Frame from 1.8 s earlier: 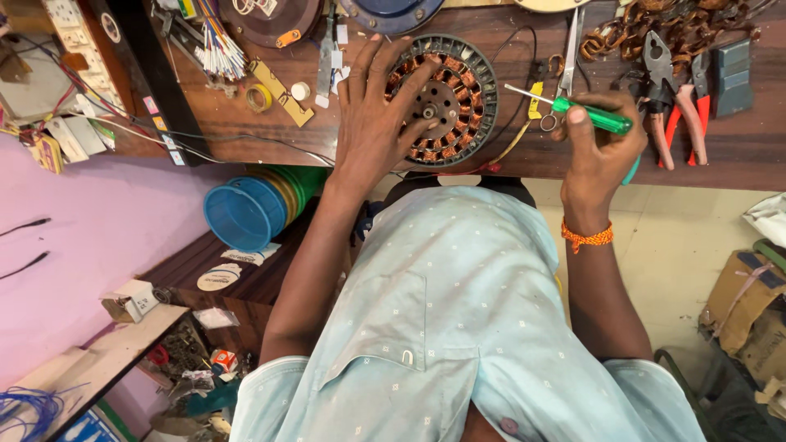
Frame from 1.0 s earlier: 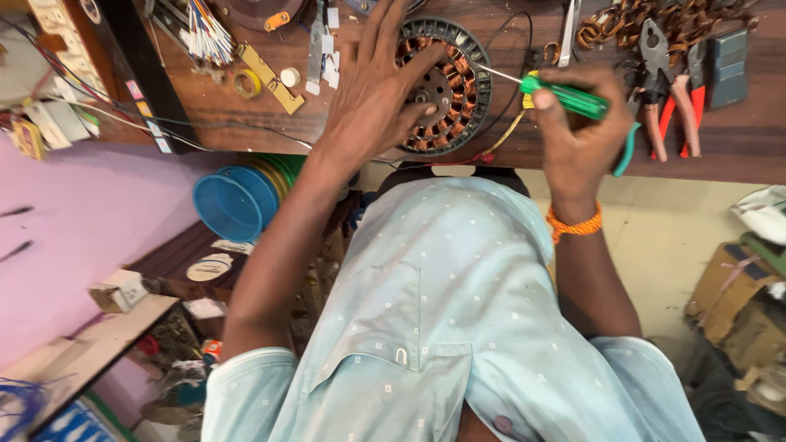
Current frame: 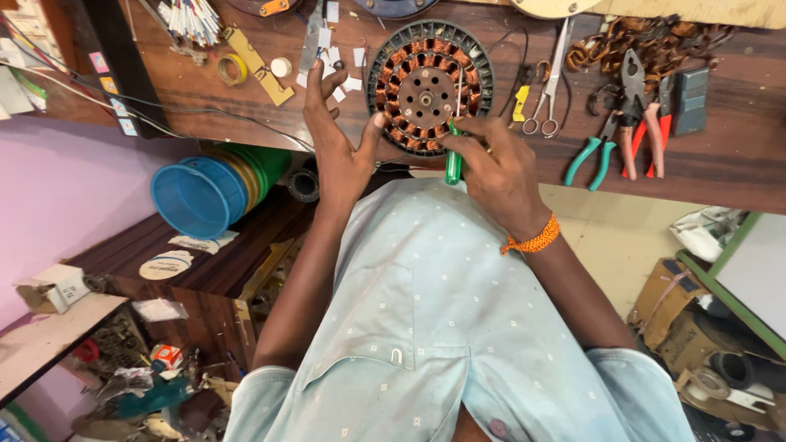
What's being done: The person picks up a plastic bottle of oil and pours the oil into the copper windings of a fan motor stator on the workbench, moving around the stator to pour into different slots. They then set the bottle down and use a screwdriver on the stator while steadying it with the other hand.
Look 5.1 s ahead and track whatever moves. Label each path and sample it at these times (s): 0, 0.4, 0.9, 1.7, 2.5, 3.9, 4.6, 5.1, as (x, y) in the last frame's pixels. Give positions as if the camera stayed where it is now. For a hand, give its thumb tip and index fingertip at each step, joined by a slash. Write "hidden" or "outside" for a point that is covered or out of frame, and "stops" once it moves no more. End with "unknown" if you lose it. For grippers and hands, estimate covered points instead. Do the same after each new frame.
green-handled screwdriver: (456, 135) (628, 121) (626, 141) (598, 146) (504, 83) hidden (515, 45) (502, 77)
fan motor stator with copper windings: (429, 90) (429, 90) (429, 90) (428, 91) (417, 93) (433, 89) (454, 85) (456, 88)
left hand: (382, 114)/(312, 66) (309, 123)/(242, 94) (328, 166)/(262, 129) (413, 113)/(411, 97) (429, 155)/(397, 104) (444, 94)/(448, 84) (466, 88)/(467, 85) (471, 85)/(473, 72)
right hand: (466, 146)/(459, 134) (639, 131)/(635, 122) (612, 157)/(619, 150) (608, 143)/(596, 142) (504, 89)/(504, 68) (515, 31)/(521, 31) (545, 41)/(537, 36) (516, 80)/(511, 73)

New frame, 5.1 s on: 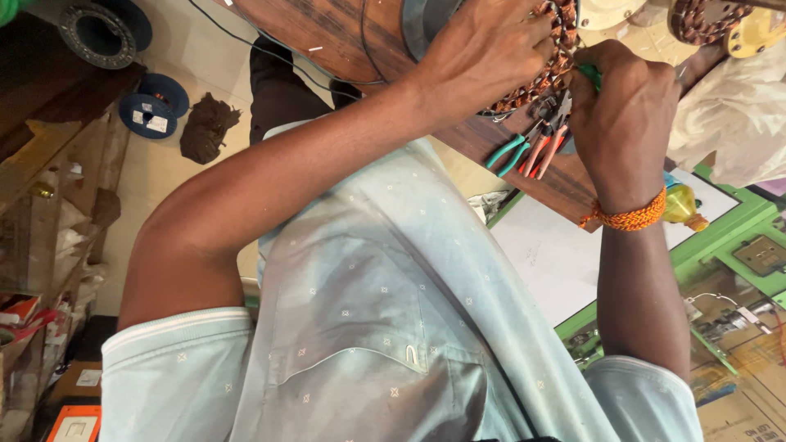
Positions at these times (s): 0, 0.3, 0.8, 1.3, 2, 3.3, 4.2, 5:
green-handled screwdriver: (587, 72) (582, 93) (590, 91) (482, 168) (506, 119) stops
left hand: (519, 53)/(527, 40) (524, 53)/(536, 43) (521, 41)/(533, 26) outside outside (377, 127)/(359, 73) (504, 158)/(512, 148) (512, 168)/(527, 152)
right hand: (581, 78)/(582, 69) (572, 95)/(575, 82) (584, 91)/(586, 81) (477, 167)/(485, 154) (496, 137)/(498, 130) (625, 57)/(613, 64) (507, 153)/(527, 158) (500, 155)/(494, 150)

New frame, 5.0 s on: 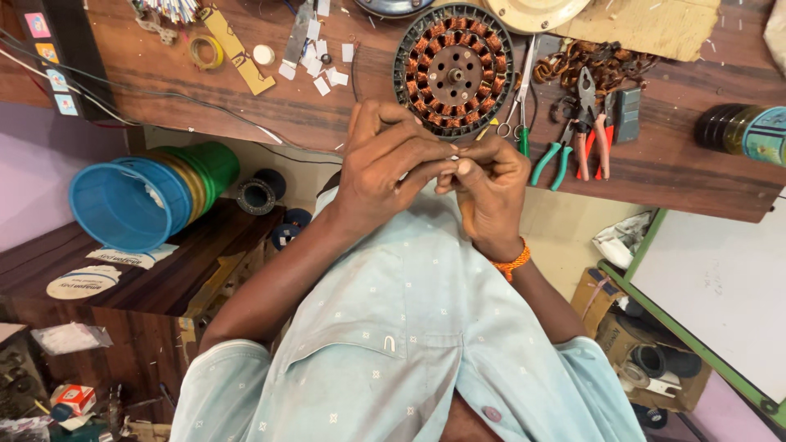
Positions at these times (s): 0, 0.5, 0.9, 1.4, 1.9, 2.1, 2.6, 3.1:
fan motor stator with copper windings: (453, 71) (453, 71) (453, 71) (453, 71) (460, 76) (461, 77) (474, 81) (477, 84)
tiny white insulation strip: (454, 157) (449, 141) (450, 146) (506, 100) (509, 65) hidden hidden hidden
left hand: (452, 166)/(449, 148) (442, 139)/(442, 133) (446, 145)/(448, 138) (449, 146)/(447, 71) (447, 142)/(450, 35) (453, 144)/(444, 44) (465, 149)/(442, 60) (466, 147)/(439, 70)
right hand: (464, 162)/(463, 161) (442, 146)/(458, 135) (450, 151)/(462, 146) (506, 106)/(508, 106) (520, 67)/(515, 65) (521, 70)/(517, 68) (530, 73)/(525, 71) (531, 88)/(534, 59)

